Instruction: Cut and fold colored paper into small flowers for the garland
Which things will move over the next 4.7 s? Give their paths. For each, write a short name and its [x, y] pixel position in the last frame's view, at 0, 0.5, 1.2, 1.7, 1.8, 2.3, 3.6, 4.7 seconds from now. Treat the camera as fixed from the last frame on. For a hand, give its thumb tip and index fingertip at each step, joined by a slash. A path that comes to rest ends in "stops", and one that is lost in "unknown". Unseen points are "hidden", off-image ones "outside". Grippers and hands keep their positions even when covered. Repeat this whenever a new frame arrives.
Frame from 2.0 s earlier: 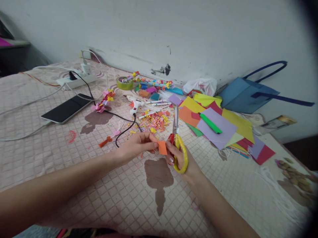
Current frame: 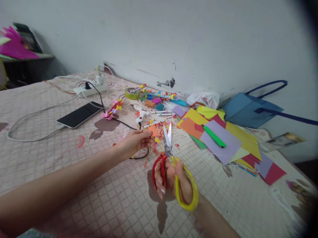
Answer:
red and yellow handled scissors: [170, 159] [162, 163] [162, 163] [164, 162] [164, 162] [164, 163] [164, 162] [165, 146]
small orange paper piece: [154, 131] [149, 127] [150, 128] [153, 132] [153, 132] [153, 132] [156, 136] [148, 128]
left hand: [152, 134]/[152, 136] [148, 129]/[149, 131] [150, 131]/[150, 132] [154, 135]/[151, 136] [153, 135]/[151, 136] [154, 135]/[151, 135] [157, 138]/[152, 139] [151, 131]/[147, 133]
right hand: [181, 160]/[160, 171] [172, 161]/[153, 179] [173, 160]/[154, 179] [174, 161]/[157, 178] [174, 161]/[158, 178] [173, 162]/[158, 179] [174, 161]/[159, 179] [166, 156]/[170, 153]

